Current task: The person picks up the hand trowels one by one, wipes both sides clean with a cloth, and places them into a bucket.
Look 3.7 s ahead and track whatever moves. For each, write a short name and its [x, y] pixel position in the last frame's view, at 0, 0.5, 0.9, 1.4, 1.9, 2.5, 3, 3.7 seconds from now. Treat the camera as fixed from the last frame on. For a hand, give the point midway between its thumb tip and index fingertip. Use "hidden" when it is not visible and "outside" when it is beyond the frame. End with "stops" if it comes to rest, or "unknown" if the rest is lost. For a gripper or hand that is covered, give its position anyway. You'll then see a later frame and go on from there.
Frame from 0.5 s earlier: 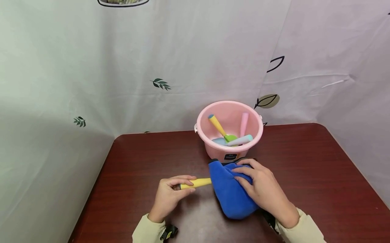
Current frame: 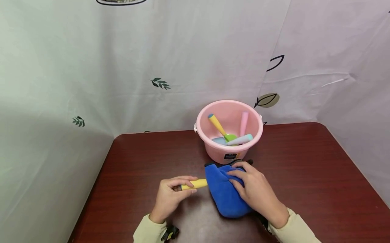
green trowel with yellow handle: [206, 182] [210, 182] [206, 180] [201, 178] [198, 171] [196, 136] [204, 128] [209, 131]
blue cloth: [235, 191] [236, 191] [242, 189] [250, 187] [259, 185] [271, 180] [278, 179] [282, 180]
left hand: [192, 192] [189, 192] [184, 192] [177, 189] [172, 181] [171, 145] [193, 127] [203, 125]

